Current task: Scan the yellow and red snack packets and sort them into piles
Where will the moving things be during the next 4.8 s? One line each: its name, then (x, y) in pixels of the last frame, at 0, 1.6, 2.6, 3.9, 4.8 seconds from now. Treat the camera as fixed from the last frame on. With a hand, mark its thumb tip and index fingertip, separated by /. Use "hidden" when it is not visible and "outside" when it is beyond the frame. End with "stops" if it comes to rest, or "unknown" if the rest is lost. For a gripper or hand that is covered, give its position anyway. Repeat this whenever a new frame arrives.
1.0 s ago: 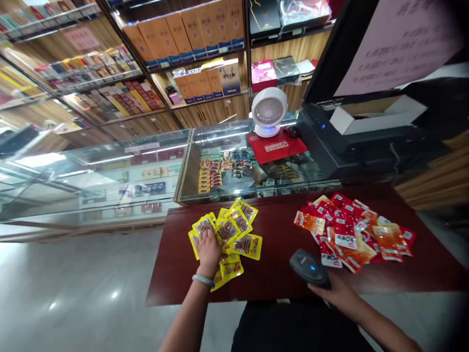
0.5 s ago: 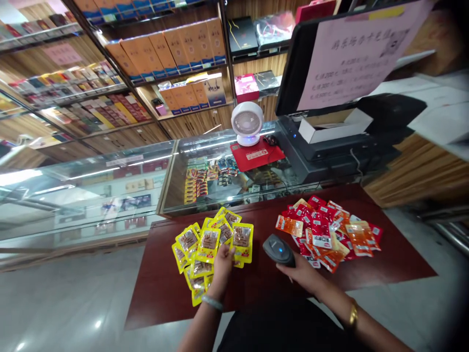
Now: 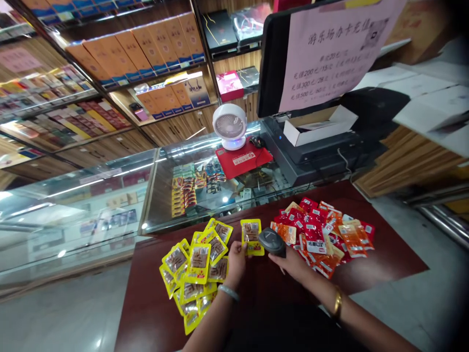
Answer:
gray handheld barcode scanner: (272, 242) (276, 245) (280, 260) (280, 264) (283, 276)
yellow snack packet: (252, 237) (263, 216) stops
yellow snack packet: (199, 262) (256, 234) (263, 228) stops
yellow snack packet: hidden (220, 230) (220, 230) (270, 244) (273, 242)
yellow snack packet: hidden (224, 267) (224, 267) (224, 267) (260, 250)
left hand: (248, 243)/(244, 248) (257, 237)/(251, 236) (220, 244)/(210, 239) (257, 260)/(253, 245) (257, 247)/(253, 246)
right hand: (269, 254)/(268, 248) (274, 256)/(271, 244) (280, 274)/(276, 260) (277, 278)/(274, 263) (284, 293)/(280, 276)

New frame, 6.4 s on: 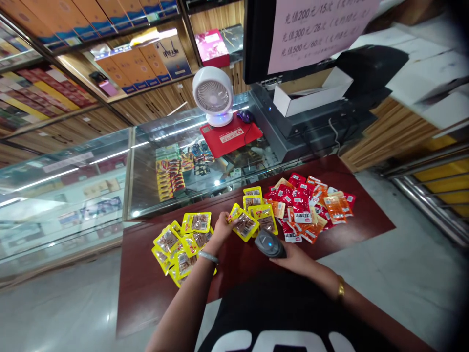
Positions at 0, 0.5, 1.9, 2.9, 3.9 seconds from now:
yellow snack packet: (243, 223) (263, 218) hidden hidden hidden
yellow snack packet: (197, 223) (197, 223) (236, 226) (265, 219) hidden
yellow snack packet: (203, 239) (203, 239) (203, 239) (205, 239) (267, 217)
left hand: (238, 220)/(230, 217) (260, 227)/(258, 218) (231, 224)/(228, 221) (204, 241)/(197, 237) (264, 223)/(259, 217)

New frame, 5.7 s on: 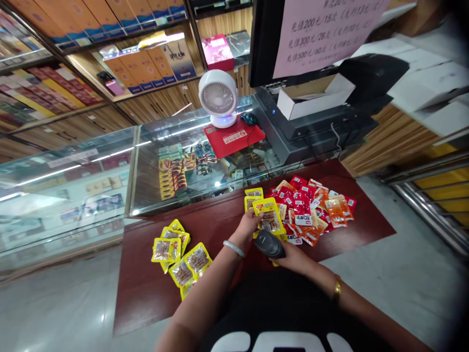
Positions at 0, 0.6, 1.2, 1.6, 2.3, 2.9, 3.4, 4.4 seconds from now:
gray handheld barcode scanner: (269, 244) (259, 249) (249, 256) (252, 244) (241, 241) (232, 255) (241, 245) (219, 249)
yellow snack packet: (198, 260) (198, 260) (209, 262) (230, 246) (233, 213) stops
yellow snack packet: (182, 274) (182, 274) (182, 274) (182, 274) (182, 274) (209, 272) (219, 250) (233, 225)
left hand: (266, 214)/(264, 211) (224, 236)/(224, 231) (209, 263)/(201, 264) (229, 248)/(221, 249) (221, 233)/(217, 227) (198, 275)/(193, 274) (214, 248)/(212, 250) (172, 250)/(161, 261)
right hand: (269, 260)/(265, 243) (260, 265)/(255, 248) (251, 272)/(246, 258) (253, 259)/(249, 244) (241, 254)/(239, 245) (235, 273)/(232, 260) (242, 260)/(241, 248) (220, 265)/(219, 254)

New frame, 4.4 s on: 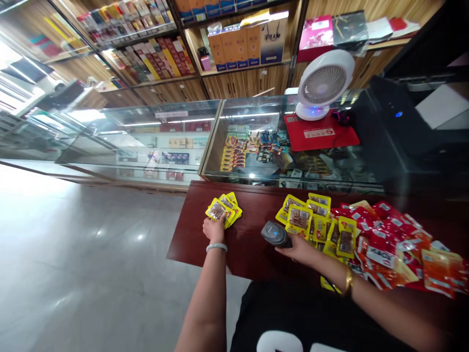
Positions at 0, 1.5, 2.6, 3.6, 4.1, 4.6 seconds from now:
gray handheld barcode scanner: (276, 235) (286, 235) (293, 232) (288, 237) (288, 236) (297, 235)
yellow snack packet: (218, 211) (301, 215) (301, 215) (301, 215) (301, 215) hidden
yellow snack packet: (228, 206) hidden (277, 227) (298, 225) (298, 225) hidden
yellow snack packet: hidden hidden (220, 210) (219, 210) (260, 226) (304, 219)
right hand: (275, 249)/(273, 238) (284, 247)/(281, 233) (289, 245)/(287, 234) (287, 250)/(285, 238) (285, 250)/(283, 235) (292, 247)/(290, 232)

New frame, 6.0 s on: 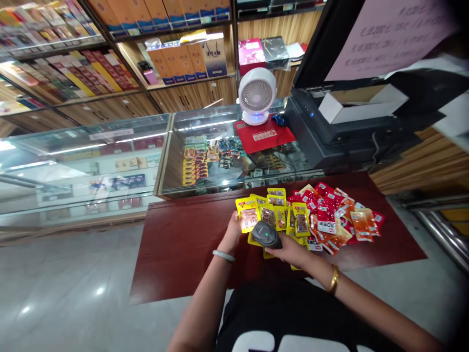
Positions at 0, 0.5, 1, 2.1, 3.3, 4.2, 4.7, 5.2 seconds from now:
gray handheld barcode scanner: (266, 236) (287, 239) (285, 239) (272, 238) (268, 240) (275, 235) (262, 235) (274, 237)
yellow snack packet: (257, 202) (257, 202) (257, 202) (257, 202) (257, 202) (245, 214) (225, 226) (197, 214)
yellow snack packet: (248, 214) (278, 217) stops
yellow snack packet: hidden hidden (264, 235) (194, 234) (199, 243) stops
yellow snack packet: hidden hidden hidden (258, 230) hidden (192, 229) stops
left hand: (247, 212)/(247, 212) (256, 217)/(254, 216) (261, 223)/(258, 227) (188, 235)/(184, 233) unknown
right hand: (265, 250)/(262, 237) (284, 251)/(282, 240) (283, 250)/(281, 238) (271, 252)/(269, 240) (268, 255)/(265, 240) (274, 247)/(272, 239) (261, 249)/(259, 237) (273, 252)/(270, 241)

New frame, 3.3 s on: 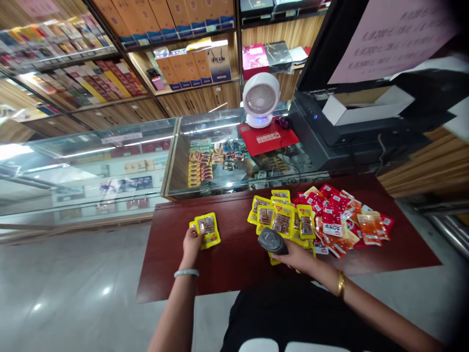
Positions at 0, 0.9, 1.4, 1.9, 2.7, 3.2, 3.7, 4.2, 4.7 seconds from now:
gray handheld barcode scanner: (273, 242) (280, 236) (267, 237) (278, 239) (280, 235) (267, 241) (285, 239) (271, 248) (279, 242)
yellow snack packet: (259, 208) (250, 216) (229, 227) (202, 215) (208, 210) stops
yellow snack packet: (265, 217) (265, 217) (265, 217) (265, 217) (256, 230) (207, 226) (212, 222) stops
yellow snack packet: hidden hidden hidden (278, 258) (278, 258) (278, 258) (278, 255) (253, 245) (223, 226)
right hand: (272, 256)/(269, 241) (279, 248)/(277, 240) (266, 250)/(264, 238) (277, 253)/(274, 243) (277, 248)/(275, 239) (267, 257)/(263, 242) (284, 253)/(281, 242) (273, 265)/(267, 251) (279, 256)/(275, 242)

